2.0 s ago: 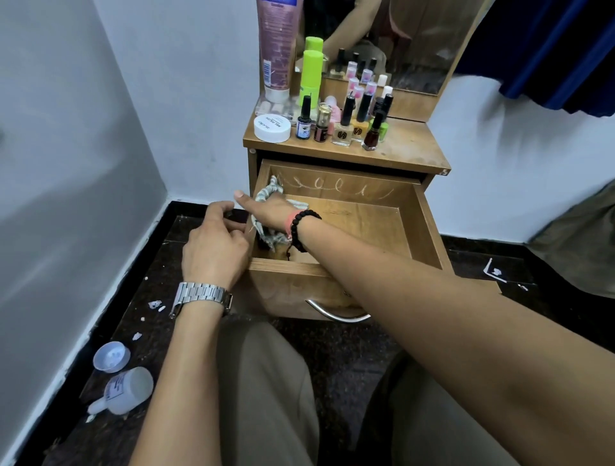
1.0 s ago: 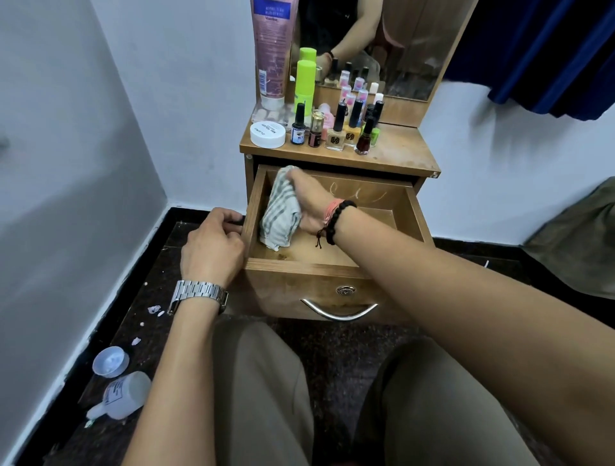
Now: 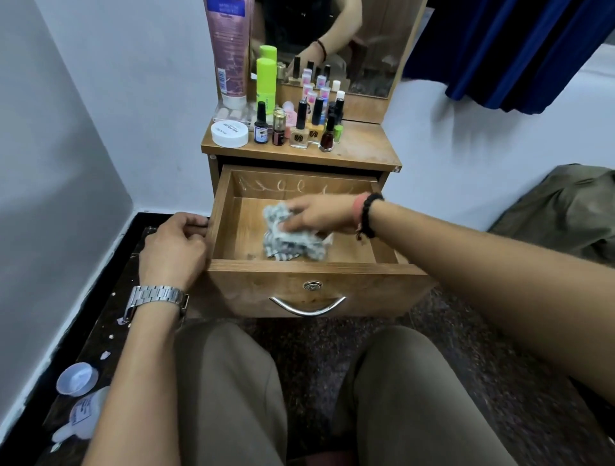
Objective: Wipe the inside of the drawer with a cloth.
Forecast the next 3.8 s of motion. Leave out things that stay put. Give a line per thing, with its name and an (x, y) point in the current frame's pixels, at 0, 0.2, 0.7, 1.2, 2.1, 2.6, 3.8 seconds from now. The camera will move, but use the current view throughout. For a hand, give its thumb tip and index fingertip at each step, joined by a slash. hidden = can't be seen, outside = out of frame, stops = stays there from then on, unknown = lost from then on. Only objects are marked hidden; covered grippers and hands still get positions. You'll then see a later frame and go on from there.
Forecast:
green and white checked cloth: (290, 235) (226, 244) (348, 234) (332, 236) (299, 214) (299, 239) (348, 221)
right hand: (282, 225)/(276, 224) (232, 256)/(230, 264) (344, 218)/(352, 223) (350, 225)/(342, 219) (339, 249)/(343, 254) (309, 237)/(293, 237) (355, 211)/(355, 206)

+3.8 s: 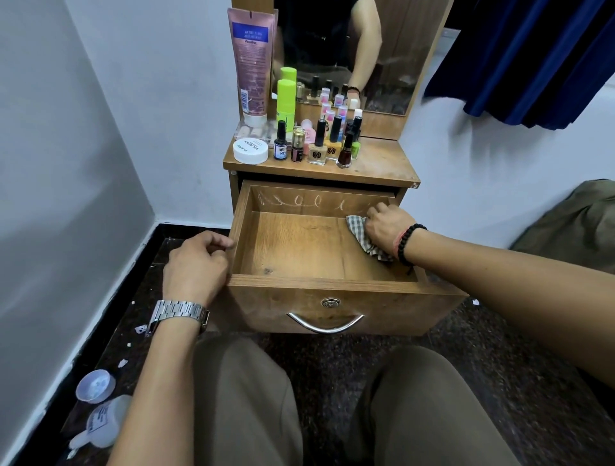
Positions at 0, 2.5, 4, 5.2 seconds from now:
green and white checked cloth: (365, 237) (284, 222) (259, 241) (260, 217)
right hand: (373, 227)/(372, 222) (287, 199)/(292, 190) (262, 254)/(260, 229) (272, 212)/(268, 210)

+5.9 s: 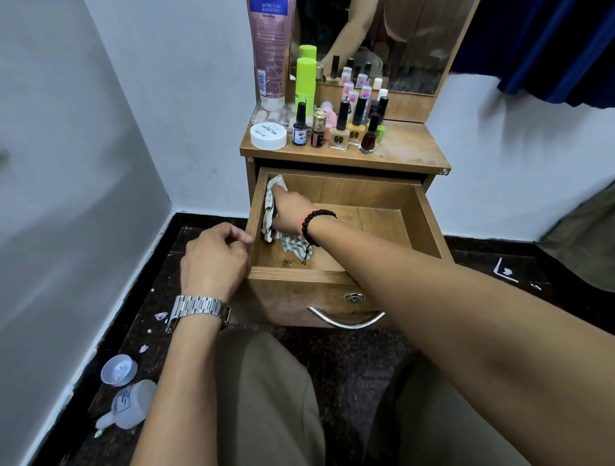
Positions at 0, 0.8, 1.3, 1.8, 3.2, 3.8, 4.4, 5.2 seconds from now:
green and white checked cloth: (278, 219) (360, 260) (361, 261) (273, 262) (355, 243) (286, 191) (315, 198) (285, 238)
right hand: (276, 220)/(275, 198) (381, 261)/(367, 269) (373, 250)/(365, 260) (297, 258)/(285, 273) (358, 243)/(365, 236) (290, 183)/(290, 185) (318, 192)/(318, 191) (292, 237)/(290, 237)

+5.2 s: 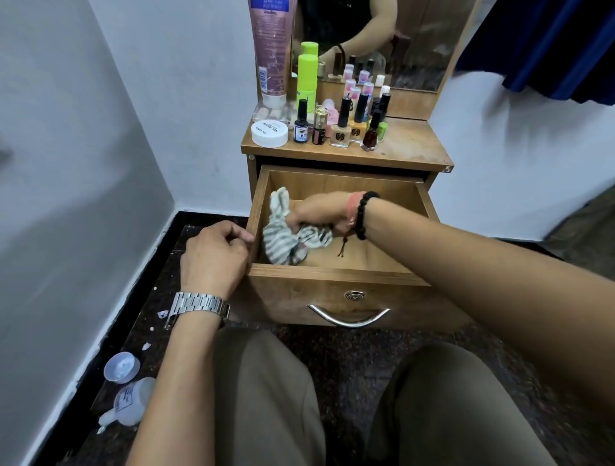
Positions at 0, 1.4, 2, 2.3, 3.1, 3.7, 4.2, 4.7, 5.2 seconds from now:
green and white checked cloth: (286, 235) (310, 247) (361, 226) (384, 234) (413, 263) (446, 305) (427, 312) (453, 356) (409, 350)
left hand: (236, 242)/(254, 242) (236, 242)/(255, 241) (234, 243)/(253, 243) (235, 242)/(253, 240) (386, 240)/(391, 226) (437, 348)/(399, 262) (370, 270)/(348, 302) (471, 313)/(486, 276) (383, 318)/(378, 289)
right hand: (293, 234)/(292, 235) (298, 227)/(307, 229) (354, 231)/(354, 205) (381, 231)/(380, 229) (447, 228)/(424, 230) (508, 249)/(433, 250) (508, 252)/(439, 255) (448, 289)/(402, 295) (426, 329)/(396, 287)

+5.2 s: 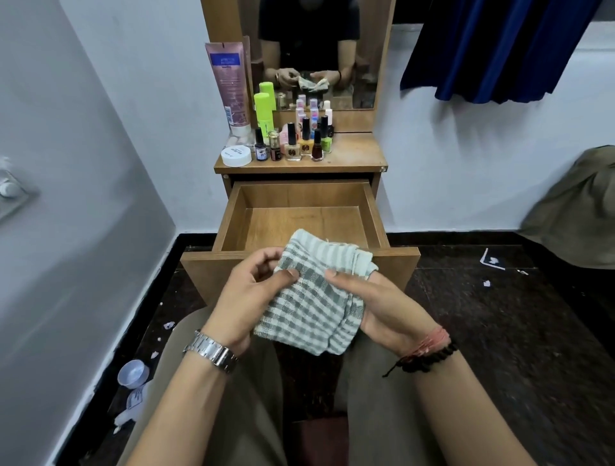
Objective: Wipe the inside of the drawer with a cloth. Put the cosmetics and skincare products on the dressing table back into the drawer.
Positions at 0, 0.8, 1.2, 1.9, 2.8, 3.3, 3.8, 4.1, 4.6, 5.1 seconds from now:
green and white checked cloth: (315, 291) (322, 285) (317, 281) (375, 93) (360, 140) stops
pink lotion tube: (231, 88) (231, 88) (231, 88) (231, 88) (231, 88) (234, 86) (224, 87) (214, 68) (307, 169) (265, 218)
left hand: (297, 271)/(297, 254) (276, 258)/(267, 256) (273, 253)/(273, 253) (296, 217)/(309, 212) (266, 224)/(284, 209) (225, 66)/(225, 43) (216, 36)/(220, 38) (199, 14)/(207, 16) (290, 135)/(290, 128) (270, 220)/(254, 189)
right hand: (323, 274)/(309, 251) (346, 259)/(345, 246) (362, 246)/(322, 256) (370, 119)/(361, 108) (305, 211)/(315, 183) (297, 225)/(295, 201) (294, 223)/(293, 209) (294, 220)/(299, 197) (295, 211)/(319, 169) (296, 227)/(310, 181)

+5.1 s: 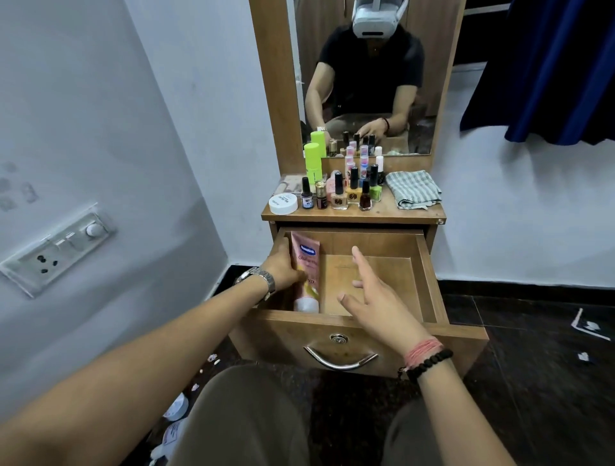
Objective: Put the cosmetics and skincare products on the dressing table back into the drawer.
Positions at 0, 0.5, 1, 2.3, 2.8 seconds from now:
pink lotion tube: (306, 271) (299, 268) (298, 280) stops
lime green bottle: (313, 163) (313, 163) (313, 163) (325, 229) (334, 254)
left hand: (310, 273)/(297, 239) (300, 302)/(315, 290) (317, 233)/(320, 230) (325, 232)/(334, 207) (334, 256)/(344, 238)
right hand: (336, 291)/(354, 240) (336, 294)/(345, 249) (331, 295)/(342, 253) (328, 302)/(330, 271) (328, 302)/(329, 274)

